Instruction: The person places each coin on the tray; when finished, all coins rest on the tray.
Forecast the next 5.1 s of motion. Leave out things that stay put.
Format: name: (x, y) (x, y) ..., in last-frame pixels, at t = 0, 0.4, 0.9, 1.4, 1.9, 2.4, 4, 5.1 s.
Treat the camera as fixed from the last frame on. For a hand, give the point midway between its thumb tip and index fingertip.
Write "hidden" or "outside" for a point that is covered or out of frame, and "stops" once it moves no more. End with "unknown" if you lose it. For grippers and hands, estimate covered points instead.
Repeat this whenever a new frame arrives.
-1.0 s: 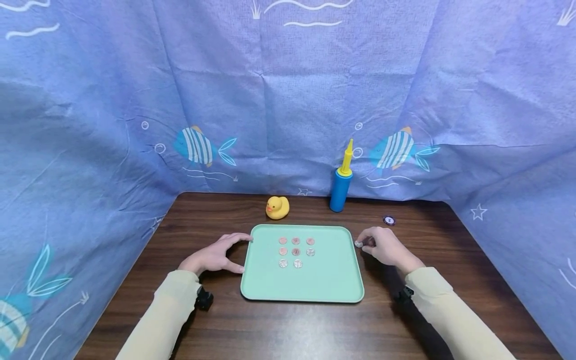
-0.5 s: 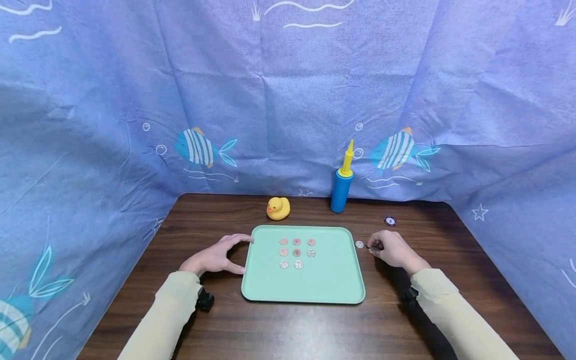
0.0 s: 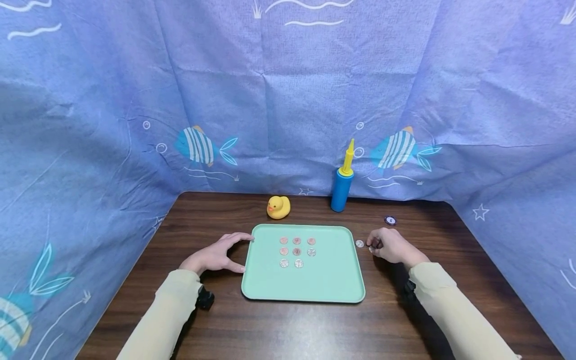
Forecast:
silver coin: (372, 250) (371, 250) (372, 251) (371, 250) (365, 248) (345, 250) (317, 261) (310, 264)
right hand: (373, 251) (373, 251) (373, 250) (374, 251) (364, 249) (344, 250) (317, 265) (311, 266)

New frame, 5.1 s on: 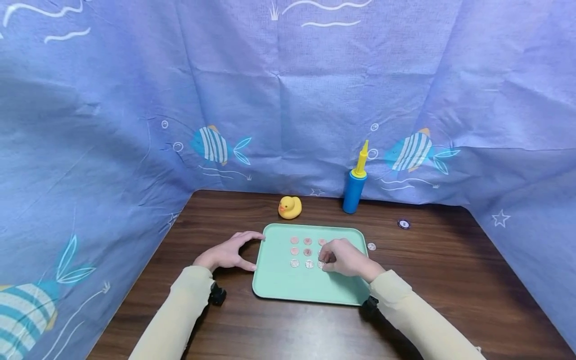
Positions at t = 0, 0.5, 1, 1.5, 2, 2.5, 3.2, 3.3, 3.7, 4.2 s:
right hand: (323, 267) (322, 268) (348, 245) (378, 245) (371, 248) (372, 247) (371, 248) (372, 248) (375, 250) (372, 243)

